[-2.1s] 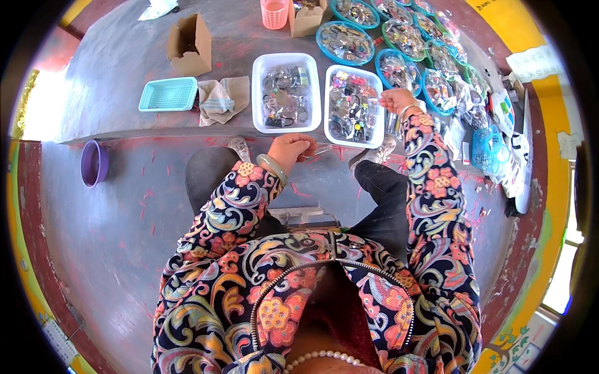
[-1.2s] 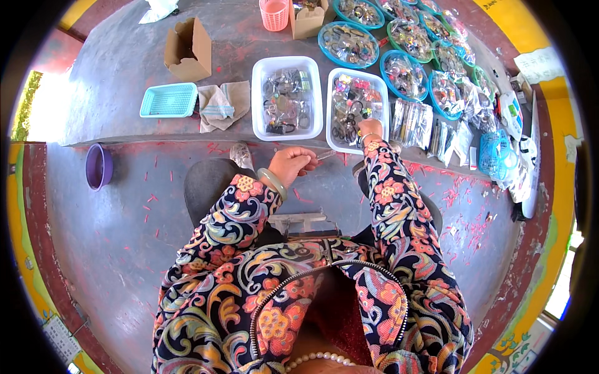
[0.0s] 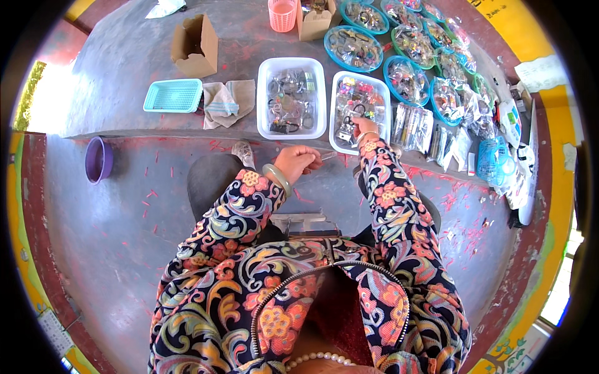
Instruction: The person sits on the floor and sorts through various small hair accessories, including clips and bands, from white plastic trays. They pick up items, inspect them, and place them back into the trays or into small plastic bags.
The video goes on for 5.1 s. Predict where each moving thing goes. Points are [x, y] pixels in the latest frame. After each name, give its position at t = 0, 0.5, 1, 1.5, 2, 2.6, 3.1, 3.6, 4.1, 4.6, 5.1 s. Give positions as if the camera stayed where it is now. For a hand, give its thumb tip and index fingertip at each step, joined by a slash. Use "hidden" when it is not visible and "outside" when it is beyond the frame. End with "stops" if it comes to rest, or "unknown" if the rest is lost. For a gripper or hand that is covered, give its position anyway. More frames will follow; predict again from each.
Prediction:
dark hair ties with beads: [354, 129] [342, 119] [325, 139] [322, 138] [318, 128] [327, 131] [325, 142] [327, 148] [328, 146] [323, 139] [326, 144]
left hand: [314, 156]/[320, 156] [312, 135]/[320, 134] [319, 144]/[323, 147] [317, 145]/[323, 142] [317, 145]/[316, 144] [314, 137]/[312, 135] [312, 141]/[314, 141] [317, 145]/[319, 147] [316, 146]/[317, 146] stops
right hand: [352, 117]/[354, 125] [354, 112]/[352, 112] [337, 136]/[334, 133] [332, 145]/[330, 143] [336, 132]/[335, 131] [333, 138]/[327, 133] [336, 139]/[330, 139] [338, 136]/[332, 142] [338, 137]/[332, 138] [335, 139]/[329, 139] [337, 144]/[331, 140]

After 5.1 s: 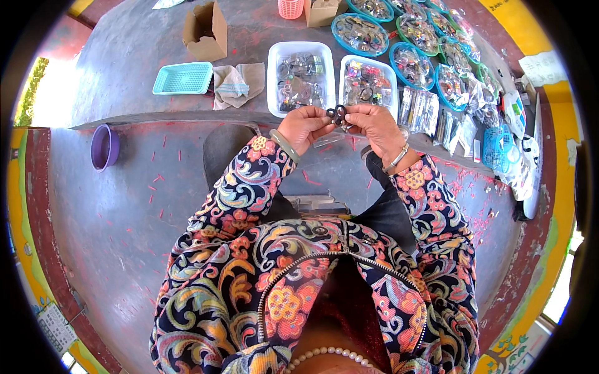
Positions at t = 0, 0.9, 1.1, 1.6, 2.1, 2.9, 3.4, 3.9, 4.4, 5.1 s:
left hand: [325, 117]/[326, 115] [330, 122]/[332, 119] [334, 124]/[339, 120] [330, 124]/[330, 118] [332, 126]/[332, 116] [330, 122]/[330, 115] [336, 129]/[338, 118] [327, 112]/[333, 115] [327, 110]/[332, 118] [324, 112]/[326, 117]
right hand: [349, 115]/[343, 113] [350, 114]/[345, 108] [350, 112]/[345, 105] [340, 120]/[339, 115] [339, 126]/[337, 118] [337, 122]/[335, 115] [339, 121]/[339, 117] [342, 112]/[340, 113] [343, 109]/[340, 114] [338, 114]/[338, 120]

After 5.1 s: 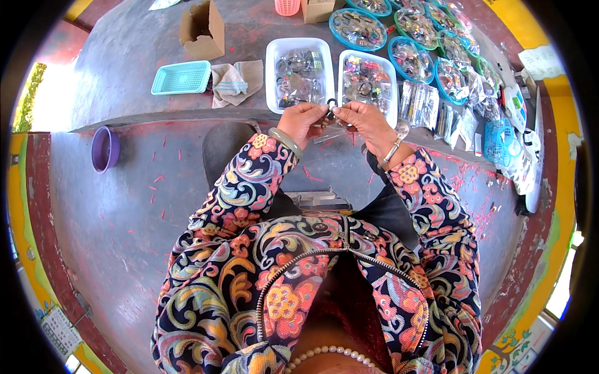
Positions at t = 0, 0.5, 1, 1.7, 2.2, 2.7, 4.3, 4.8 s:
dark hair ties with beads: [331, 112] [332, 114] [327, 125] [314, 106] [318, 112] hidden hidden hidden
left hand: [322, 107]/[325, 112] [322, 105]/[324, 111] [325, 108]/[326, 114] [303, 91]/[313, 98] [304, 99]/[310, 106] [301, 109]/[296, 101] [303, 115]/[307, 110] [309, 117]/[314, 115]
right hand: [337, 109]/[337, 115] [338, 117]/[335, 118] [335, 123]/[335, 125] [335, 120]/[336, 124] [341, 116]/[339, 120] [327, 85]/[327, 87] [380, 114]/[381, 112] [375, 107]/[377, 111]

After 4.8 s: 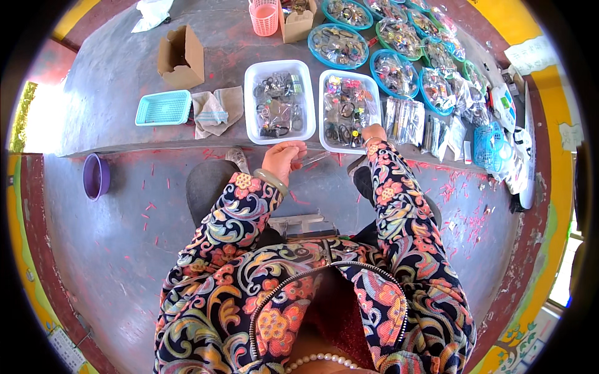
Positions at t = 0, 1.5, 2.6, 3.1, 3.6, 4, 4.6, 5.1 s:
thin pink-brown hair ties with pearls: hidden [320, 131] [322, 133] [327, 140] [331, 145] [338, 146] [330, 139] [319, 142]
left hand: [296, 147]/[302, 145] [313, 143]/[318, 142] [315, 144]/[319, 145] [317, 147]/[321, 151] [318, 155]/[323, 155] [318, 153]/[326, 155] [303, 137]/[310, 136] [307, 135]/[311, 135]
right hand: [367, 128]/[369, 132] [334, 143]/[333, 145] [330, 145]/[332, 144] [333, 135]/[331, 139] [339, 133]/[335, 129] [341, 134]/[340, 138] [344, 128]/[340, 128] [325, 142]/[323, 143]

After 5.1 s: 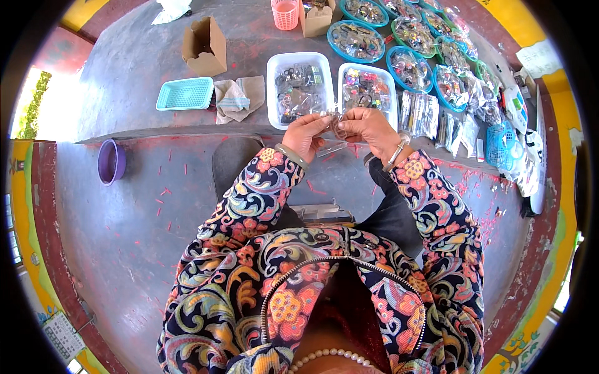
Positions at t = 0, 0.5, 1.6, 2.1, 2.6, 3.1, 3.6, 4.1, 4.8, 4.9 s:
right hand: [342, 123]/[341, 125] [339, 124]/[337, 121] [339, 121]/[337, 120] [337, 121]/[336, 120] [339, 121]/[338, 120] [340, 119]/[339, 118] [340, 121]/[339, 122] [335, 119]/[333, 120] [345, 109]/[346, 110] [344, 108]/[344, 109]

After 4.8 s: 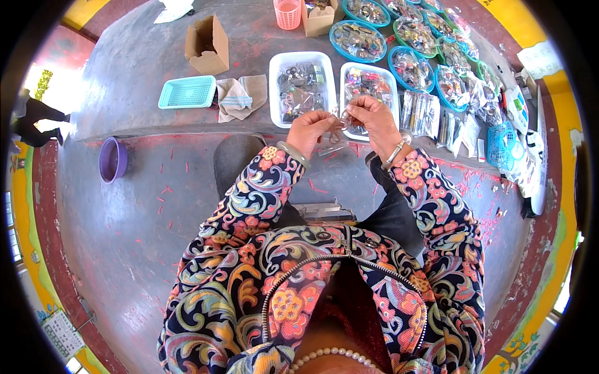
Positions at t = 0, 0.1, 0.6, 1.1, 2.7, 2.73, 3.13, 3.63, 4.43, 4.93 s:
thin pink-brown hair ties with pearls: [340, 127] [339, 126] [348, 127] [349, 122] [342, 109] [343, 108] [344, 108] [338, 106] [330, 102] [340, 112]
left hand: [330, 119]/[334, 121] [331, 120]/[335, 120] [338, 129]/[343, 129] [336, 126]/[342, 128] [324, 118]/[329, 123] [326, 118]/[330, 123] [326, 119]/[329, 125] [323, 118]/[328, 123] [319, 115]/[320, 120] [322, 115]/[328, 122]
right hand: [349, 108]/[350, 109] [348, 107]/[348, 108] [355, 101]/[352, 105] [358, 100]/[355, 102] [364, 94]/[360, 105] [364, 94]/[361, 105] [364, 91]/[360, 104] [366, 90]/[361, 98] [360, 97]/[358, 112] [361, 96]/[357, 107]

